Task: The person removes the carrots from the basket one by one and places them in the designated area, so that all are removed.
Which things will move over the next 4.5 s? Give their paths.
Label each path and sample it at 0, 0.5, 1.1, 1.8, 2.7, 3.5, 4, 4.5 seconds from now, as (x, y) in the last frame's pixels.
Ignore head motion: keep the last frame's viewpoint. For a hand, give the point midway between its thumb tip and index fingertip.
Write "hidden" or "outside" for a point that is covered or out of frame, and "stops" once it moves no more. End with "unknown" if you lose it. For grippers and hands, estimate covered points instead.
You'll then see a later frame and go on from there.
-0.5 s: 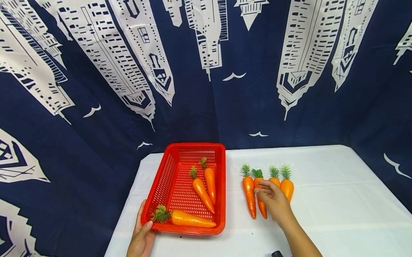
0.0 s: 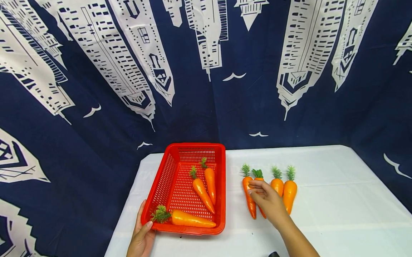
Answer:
right hand: (253, 186) (242, 190) (231, 196) (213, 203) (196, 207) (186, 212) (182, 216) (181, 218)

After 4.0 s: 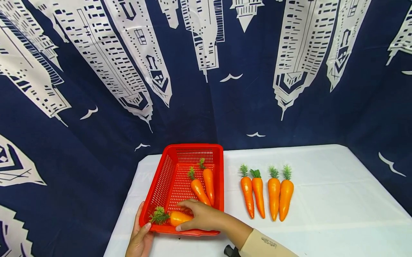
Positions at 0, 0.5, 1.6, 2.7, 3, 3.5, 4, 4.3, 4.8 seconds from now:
orange toy carrot: (182, 218) (181, 218) (181, 218) (183, 212) (183, 209) (185, 202) (187, 198) (189, 195) (195, 188)
right hand: (180, 217) (180, 219) (179, 222) (179, 215) (179, 209) (182, 201) (185, 196) (188, 193) (196, 185)

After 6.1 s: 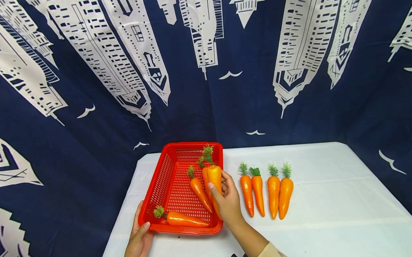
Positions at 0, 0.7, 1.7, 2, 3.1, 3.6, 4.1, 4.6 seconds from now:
orange toy carrot: (216, 181) (229, 183) (245, 185) (250, 185) (275, 187) (288, 191) (295, 193) (295, 195)
right hand: (218, 177) (232, 175) (248, 177) (253, 177) (281, 179) (294, 182) (302, 184) (303, 186)

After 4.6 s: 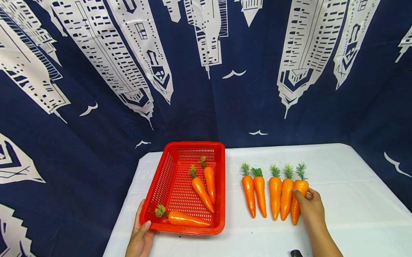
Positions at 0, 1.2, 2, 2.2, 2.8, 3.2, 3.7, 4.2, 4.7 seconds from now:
right hand: (306, 188) (303, 191) (308, 187) (304, 187) (290, 187) (282, 187) (270, 188) (258, 192) (248, 197)

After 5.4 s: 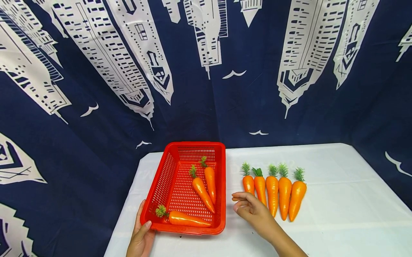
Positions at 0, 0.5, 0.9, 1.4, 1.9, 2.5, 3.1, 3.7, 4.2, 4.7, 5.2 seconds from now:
orange toy carrot: (186, 219) (186, 219) (186, 219) (186, 219) (186, 219) (186, 219) (182, 218) (181, 219) (179, 219) (177, 217) (177, 211)
right hand: (237, 202) (226, 204) (215, 212) (200, 219) (192, 219) (183, 219) (182, 219) (182, 222) (181, 223) (182, 219) (183, 212)

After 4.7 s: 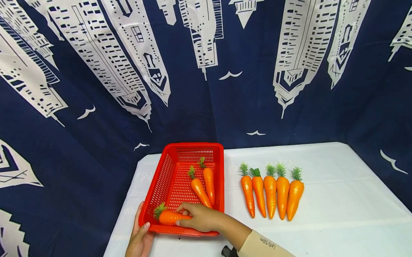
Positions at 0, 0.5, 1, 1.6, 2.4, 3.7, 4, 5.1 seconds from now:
orange toy carrot: (175, 218) (175, 212) (177, 207) (177, 204) (180, 198) (199, 192) (202, 193) (225, 188)
right hand: (181, 220) (181, 213) (182, 208) (183, 206) (188, 200) (206, 195) (210, 195) (232, 191)

